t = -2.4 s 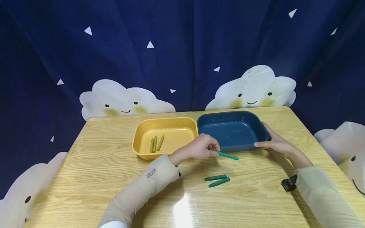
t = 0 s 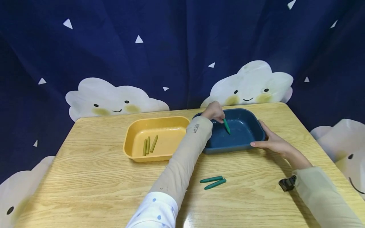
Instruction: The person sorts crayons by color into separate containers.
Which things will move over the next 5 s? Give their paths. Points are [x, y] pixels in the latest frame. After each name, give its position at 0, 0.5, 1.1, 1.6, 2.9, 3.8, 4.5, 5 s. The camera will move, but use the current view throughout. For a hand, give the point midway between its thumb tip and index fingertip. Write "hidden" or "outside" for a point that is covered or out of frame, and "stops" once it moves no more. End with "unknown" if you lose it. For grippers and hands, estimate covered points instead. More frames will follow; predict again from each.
green crayon: [212, 179] [212, 179] [212, 179] [212, 179] [212, 179] [212, 169] [224, 133] [227, 117]
left hand: [224, 118] [231, 120] [232, 118] [231, 125] [209, 175] [213, 161] [224, 121] [229, 107]

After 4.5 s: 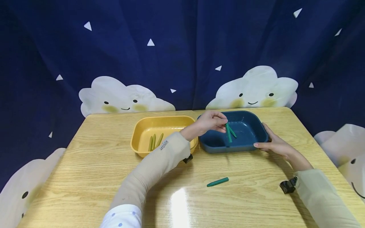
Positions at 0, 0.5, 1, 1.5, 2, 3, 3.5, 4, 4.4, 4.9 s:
green crayon: [229, 133] [232, 118] [237, 113] [240, 121] [243, 131] [251, 135] stops
left hand: [229, 122] [234, 109] [239, 105] [241, 114] [243, 123] [246, 121] [249, 113] [250, 115] [242, 125] [233, 139]

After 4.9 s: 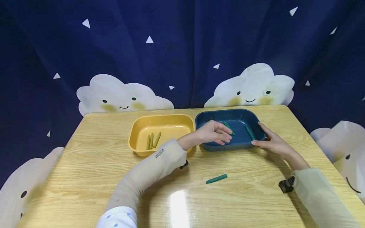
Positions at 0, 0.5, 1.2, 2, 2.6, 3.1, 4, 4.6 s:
green crayon: [217, 179] [217, 179] [217, 178] [219, 175] [221, 173] [222, 162] [229, 130] [238, 114]
left hand: [232, 136] [221, 156] [213, 178] [213, 175] [220, 163] [223, 151] [229, 119] [238, 105]

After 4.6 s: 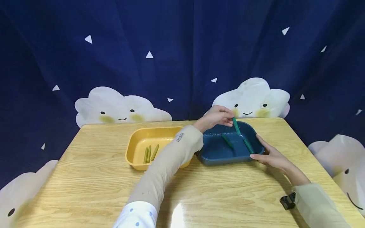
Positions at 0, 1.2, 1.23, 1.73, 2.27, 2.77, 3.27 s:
green crayon: [236, 125] [241, 142] stops
left hand: [236, 117] [241, 133] [241, 133] [240, 132] [245, 124] [221, 125] [196, 131]
right hand: [256, 144] [256, 143] [256, 143] [256, 144] [256, 143] [258, 144] [260, 156]

